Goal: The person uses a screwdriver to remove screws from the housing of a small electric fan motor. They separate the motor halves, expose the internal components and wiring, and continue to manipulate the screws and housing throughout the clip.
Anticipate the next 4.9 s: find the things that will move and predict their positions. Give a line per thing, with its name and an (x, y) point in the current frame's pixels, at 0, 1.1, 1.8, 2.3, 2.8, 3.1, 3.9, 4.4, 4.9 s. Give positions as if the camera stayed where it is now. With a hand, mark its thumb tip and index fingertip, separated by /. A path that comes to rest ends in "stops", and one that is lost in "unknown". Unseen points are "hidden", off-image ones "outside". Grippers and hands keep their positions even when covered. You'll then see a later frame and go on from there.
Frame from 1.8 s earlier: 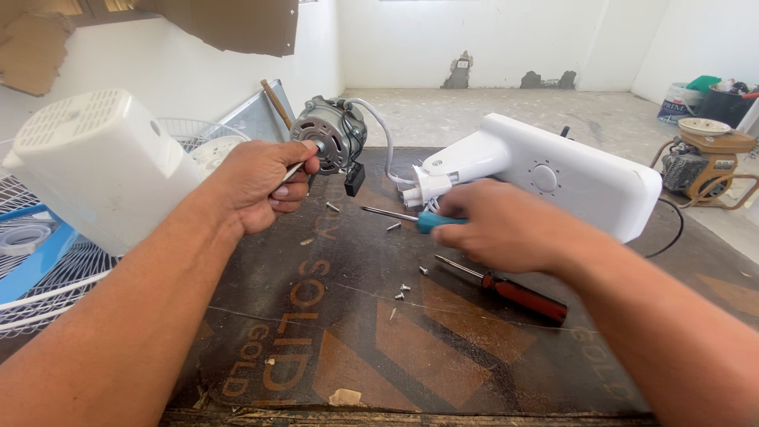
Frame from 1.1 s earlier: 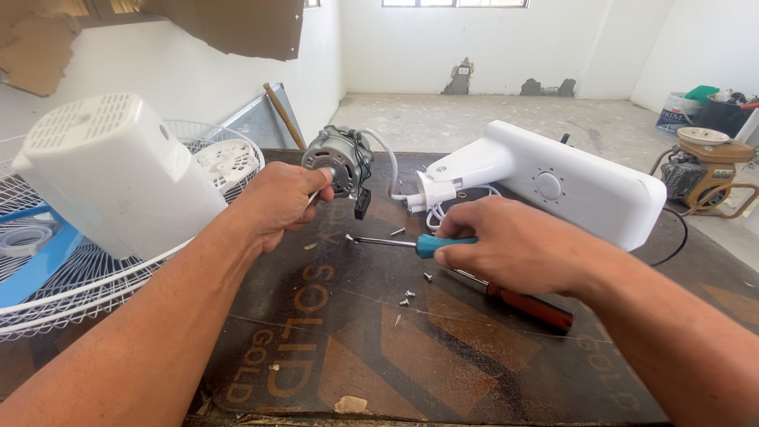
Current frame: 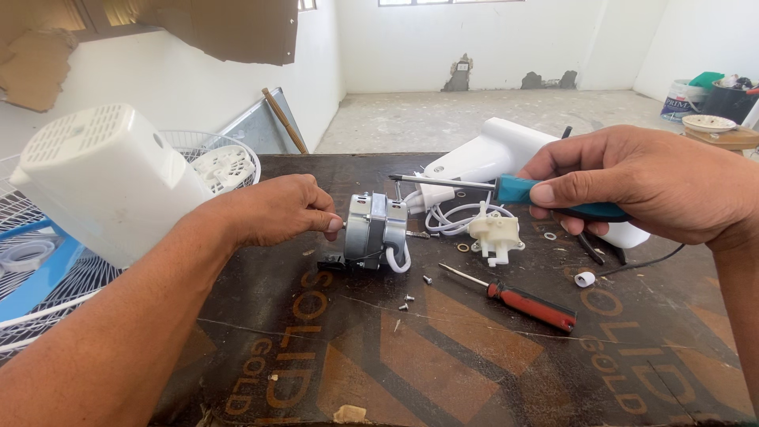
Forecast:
metal fan motor: (375, 230) (378, 231) (368, 236) (371, 221) (356, 226) (353, 221) (356, 212) (371, 227) (375, 223)
teal-handled screwdriver: (508, 190) (476, 149) (403, 186) (412, 181) (402, 199) (413, 191) (420, 183) (430, 169) (426, 172)
left hand: (343, 224)/(331, 240) (335, 171)/(329, 189) (332, 225)/(324, 254) (334, 202)/(324, 221) (326, 224)/(328, 235) (322, 222)/(327, 240) (326, 206)/(320, 224) (334, 219)/(329, 239) (327, 177)/(339, 201)
right hand: (531, 188)/(526, 193) (481, 184)/(475, 187) (380, 206)/(402, 231) (387, 215)/(401, 215) (380, 225)/(395, 230) (390, 213)/(403, 221) (396, 202)/(410, 215) (408, 189)/(417, 197) (409, 187)/(418, 201)

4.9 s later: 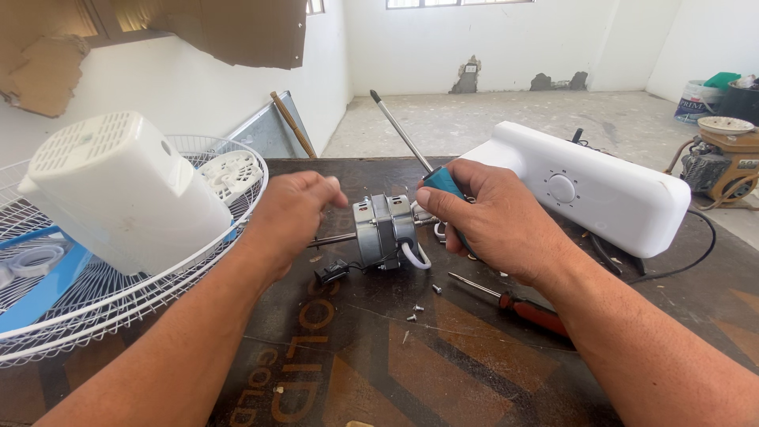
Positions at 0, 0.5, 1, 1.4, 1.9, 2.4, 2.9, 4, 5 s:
teal-handled screwdriver: (436, 179) (424, 204) (430, 201) (429, 199) (432, 201) (483, 175) (499, 182) (485, 172) (490, 198)
long silver screw: hidden (316, 143) (329, 139) (331, 135) (339, 131) (387, 121) (398, 190) (393, 193) (394, 200)
left hand: (336, 182)/(347, 207) (306, 133)/(338, 130) (316, 128)/(353, 127) (319, 123)/(356, 123) (324, 112)/(361, 123) (321, 177)/(344, 170) (346, 187)/(355, 173) (372, 191)/(374, 184) (377, 196)/(382, 186)
right hand: (418, 194)/(427, 208) (407, 225)/(413, 218) (415, 219)/(428, 228) (415, 215)/(428, 224) (425, 210)/(429, 233) (482, 189)/(481, 192) (504, 194)/(499, 181) (493, 182)/(483, 169) (491, 202)/(511, 212)

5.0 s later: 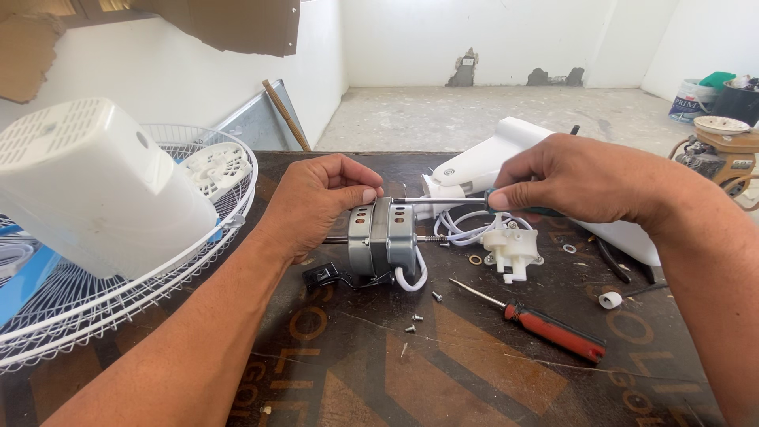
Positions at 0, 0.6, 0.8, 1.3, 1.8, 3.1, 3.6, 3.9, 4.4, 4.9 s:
teal-handled screwdriver: (491, 200) (487, 205) (489, 205) (487, 205) (488, 206) (490, 205) (489, 200) (489, 196) (486, 192) (481, 178)
left hand: (370, 196)/(376, 186) (361, 195)/(364, 187) (365, 194)/(368, 186) (363, 190)/(364, 187) (366, 194)/(365, 191) (363, 202)/(359, 206) stops
right hand: (493, 204)/(513, 215) (474, 218)/(492, 215) (475, 217)/(491, 214) (474, 218)/(492, 215) (473, 219)/(494, 215) (486, 221)/(496, 204) (492, 191)/(501, 190) (520, 186)/(512, 176) (518, 170)/(517, 174) (532, 147)/(521, 148)

